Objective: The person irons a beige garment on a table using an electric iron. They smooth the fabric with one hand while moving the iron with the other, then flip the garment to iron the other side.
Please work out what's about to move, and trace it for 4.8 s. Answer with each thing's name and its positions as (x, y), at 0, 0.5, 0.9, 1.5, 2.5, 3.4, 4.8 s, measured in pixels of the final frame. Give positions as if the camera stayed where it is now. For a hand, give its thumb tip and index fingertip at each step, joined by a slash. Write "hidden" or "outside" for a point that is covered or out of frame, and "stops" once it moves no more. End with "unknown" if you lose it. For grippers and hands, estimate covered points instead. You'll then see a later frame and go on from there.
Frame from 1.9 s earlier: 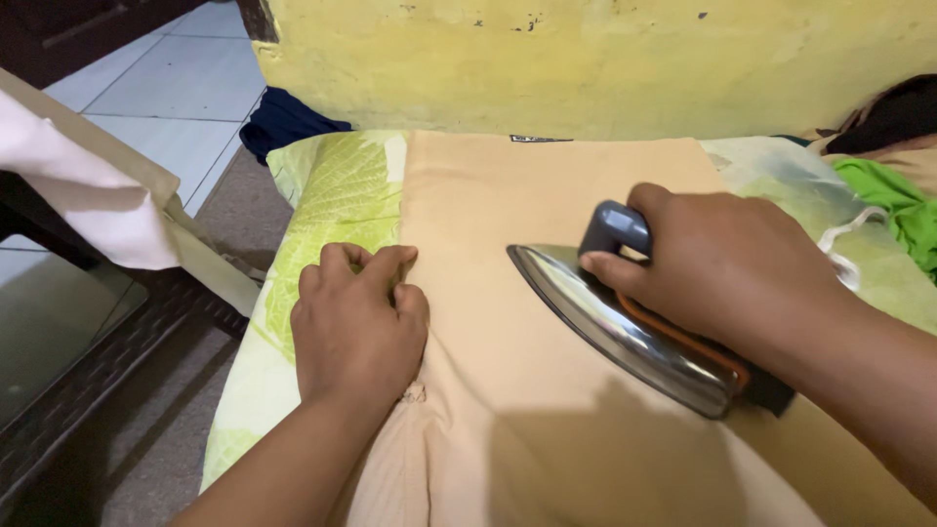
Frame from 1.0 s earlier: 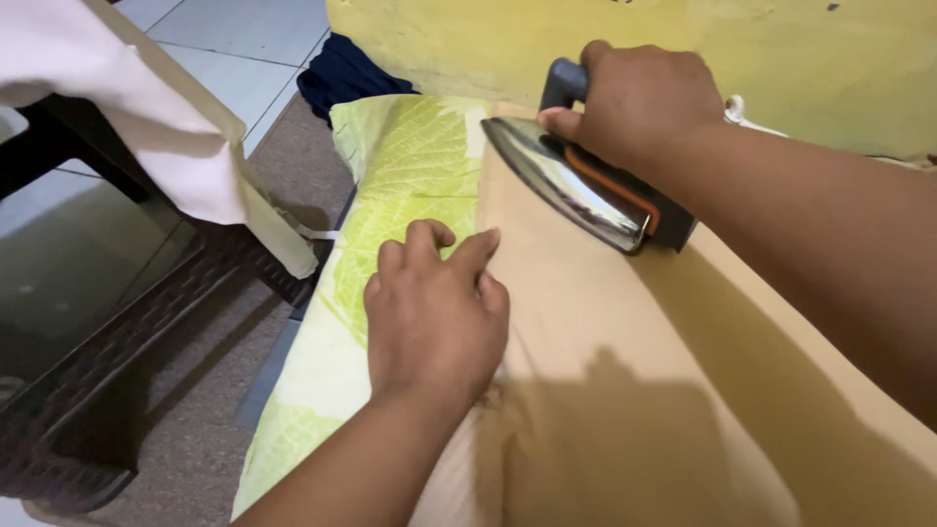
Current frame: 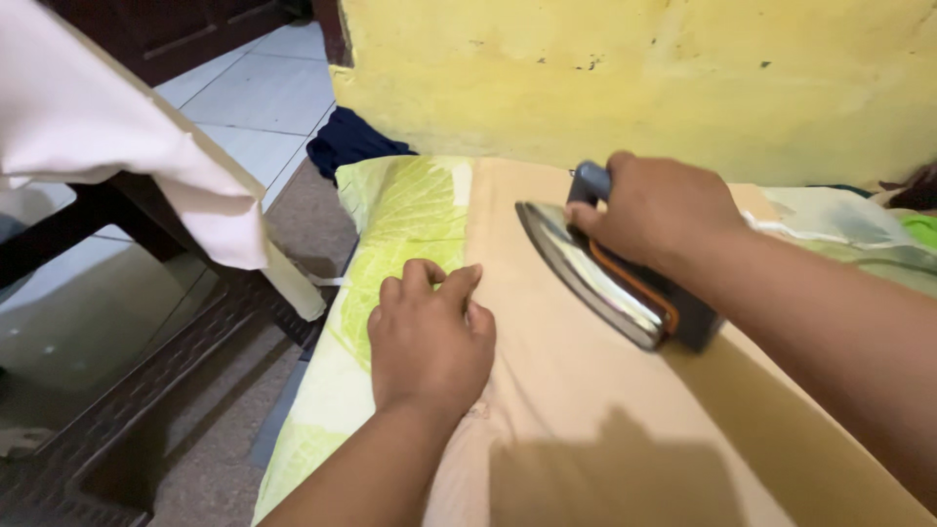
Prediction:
electric iron with grey handle: (615, 266) (696, 333) (659, 253) (672, 259) (808, 274) (757, 377) (846, 272)
right hand: (572, 213)/(621, 192) (650, 277)/(702, 252) (621, 203)/(672, 183) (635, 206)/(683, 196) (779, 207)/(844, 232) (713, 339)/(744, 315) (811, 209)/(879, 209)

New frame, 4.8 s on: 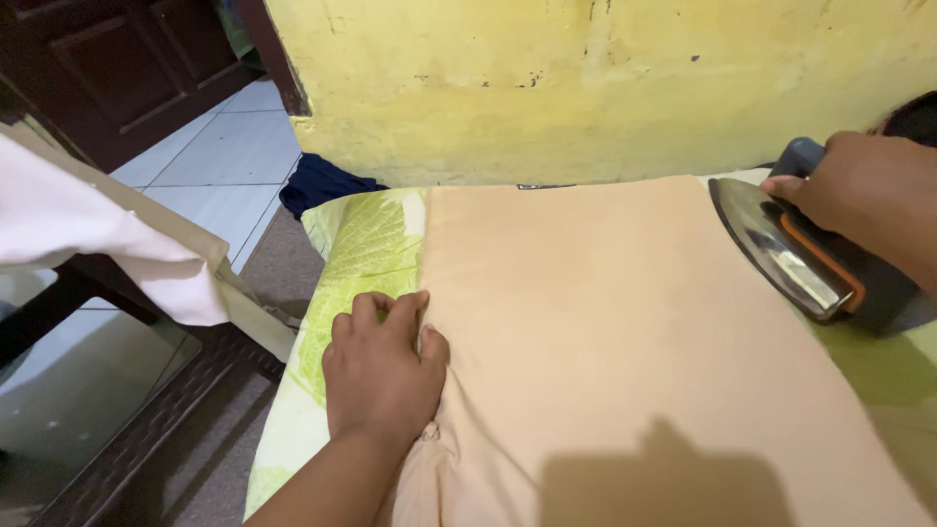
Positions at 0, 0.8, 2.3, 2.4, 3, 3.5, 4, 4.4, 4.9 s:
electric iron with grey handle: (813, 246) (874, 258) (874, 258) (874, 258) (847, 259) (859, 261) (733, 371) (775, 296) (760, 239)
beige garment with name tag: (600, 354) (592, 360) (588, 367) (587, 368) (593, 358) stops
left hand: (429, 334)/(421, 294) (452, 335)/(412, 320) (441, 378)/(400, 351) (425, 385)/(396, 346) (423, 356)/(379, 341) (445, 317)/(408, 284) (451, 329)/(435, 290) stops
right hand: (767, 188)/(833, 180) (775, 341)/(800, 323) (798, 404)/(805, 392) (804, 405)/(803, 390) (847, 209)/(869, 176) (812, 195)/(859, 194) (672, 330)/(714, 297) (726, 230)/(799, 223) (710, 172)/(783, 177)

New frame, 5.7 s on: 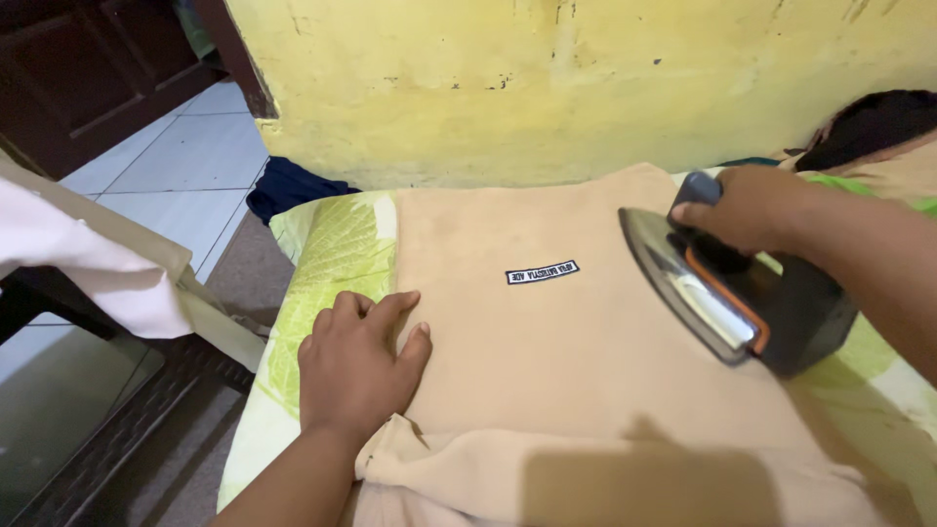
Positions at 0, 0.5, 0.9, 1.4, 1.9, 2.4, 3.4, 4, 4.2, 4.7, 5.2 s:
electric iron with grey handle: (732, 281) (725, 351) (676, 288) (662, 226) (700, 219) (729, 246) (728, 343) (715, 350) (713, 341) (669, 327) (591, 297)
right hand: (673, 214)/(728, 214) (666, 280)/(711, 271) (627, 226)/(672, 211) (611, 175)/(662, 166) (662, 160)/(716, 165) (688, 185)/(742, 195) (670, 269)/(717, 260) (661, 284)/(704, 270) (656, 269)/(708, 261) (611, 271)/(650, 243) (540, 263)/(568, 224)

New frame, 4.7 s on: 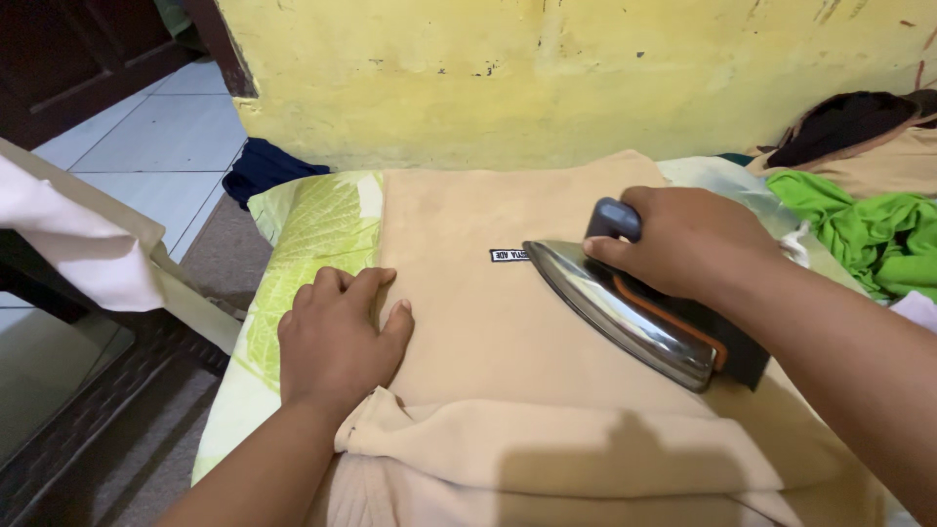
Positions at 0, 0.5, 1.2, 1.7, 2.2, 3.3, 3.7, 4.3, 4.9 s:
electric iron with grey handle: (644, 305) (572, 275) (600, 320) (525, 316) (473, 315) (521, 330) (663, 299) (599, 292) (729, 268)
left hand: (404, 309)/(387, 277) (403, 308)/(384, 275) (335, 270)/(327, 260) (308, 274)/(296, 250) (292, 272)/(285, 255) (335, 270)/(312, 265) (397, 307)/(332, 272) (395, 314)/(333, 273) (395, 317)/(339, 275)
right hand: (590, 250)/(628, 225) (521, 242)/(550, 205) (552, 302)/(585, 278) (472, 287)/(511, 257) (414, 286)/(454, 252) (470, 312)/(497, 265) (617, 288)/(644, 255) (550, 279)/(575, 243) (677, 228)/(733, 206)

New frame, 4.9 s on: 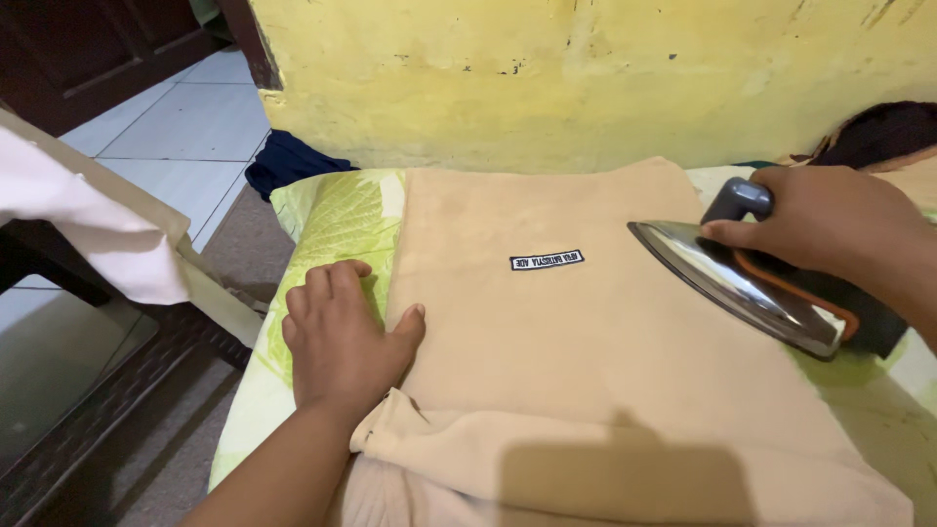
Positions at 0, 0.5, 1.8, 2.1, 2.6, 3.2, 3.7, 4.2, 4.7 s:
electric iron with grey handle: (761, 278) (650, 269) (485, 227) (486, 219) (498, 187) (509, 176) (524, 189) (612, 211) (543, 216)
left hand: (415, 316)/(360, 271) (411, 313)/(354, 265) (408, 309)/(336, 248) (408, 312)/(347, 248) (414, 314)/(429, 259) (416, 314)/(425, 263) (417, 316)/(424, 262) (412, 315)/(419, 260) (415, 311)/(365, 244)
right hand: (708, 235)/(768, 214) (601, 254)/(632, 222) (452, 233)/(462, 191) (460, 224)/(469, 169) (459, 171)/(494, 133) (461, 155)/(513, 131) (487, 183)/(512, 150) (591, 209)/(608, 172) (518, 220)/(528, 167)

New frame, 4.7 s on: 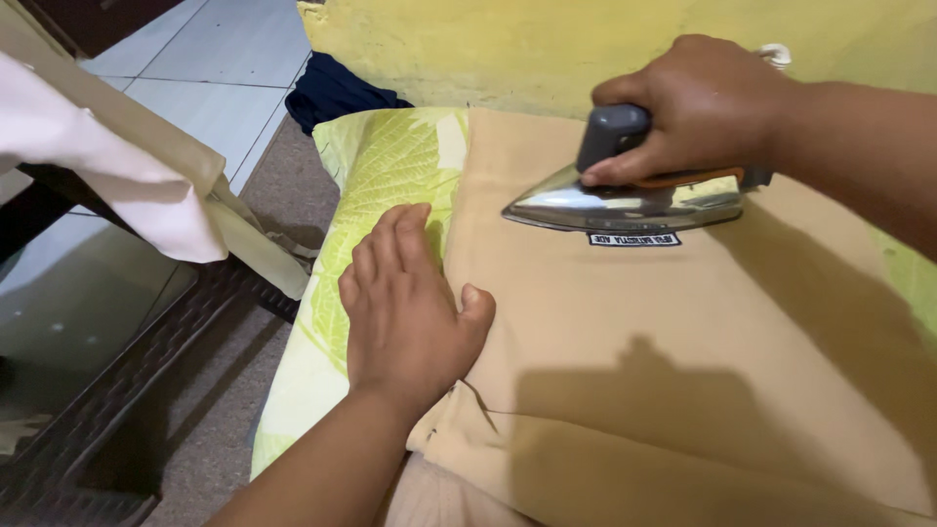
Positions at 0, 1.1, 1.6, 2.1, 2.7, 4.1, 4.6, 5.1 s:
electric iron with grey handle: (634, 184) (791, 175) (855, 246) (929, 234) outside outside outside outside
beige garment with name tag: (641, 322) (641, 322) (641, 322) (641, 322) (640, 337) (661, 358) (655, 360) (650, 353)
left hand: (469, 290)/(415, 208) (457, 294)/(476, 230) (453, 300)/(472, 235) (454, 298)/(470, 239) (474, 282)/(433, 218) (522, 420)/(448, 359) (446, 382)/(417, 358) (493, 272)/(445, 237)
right hand: (599, 186)/(613, 118) (732, 121)/(814, 123) (795, 171)/(887, 180) (878, 166)/outside (856, 313)/(871, 299) (905, 392)/(920, 375) outside outside

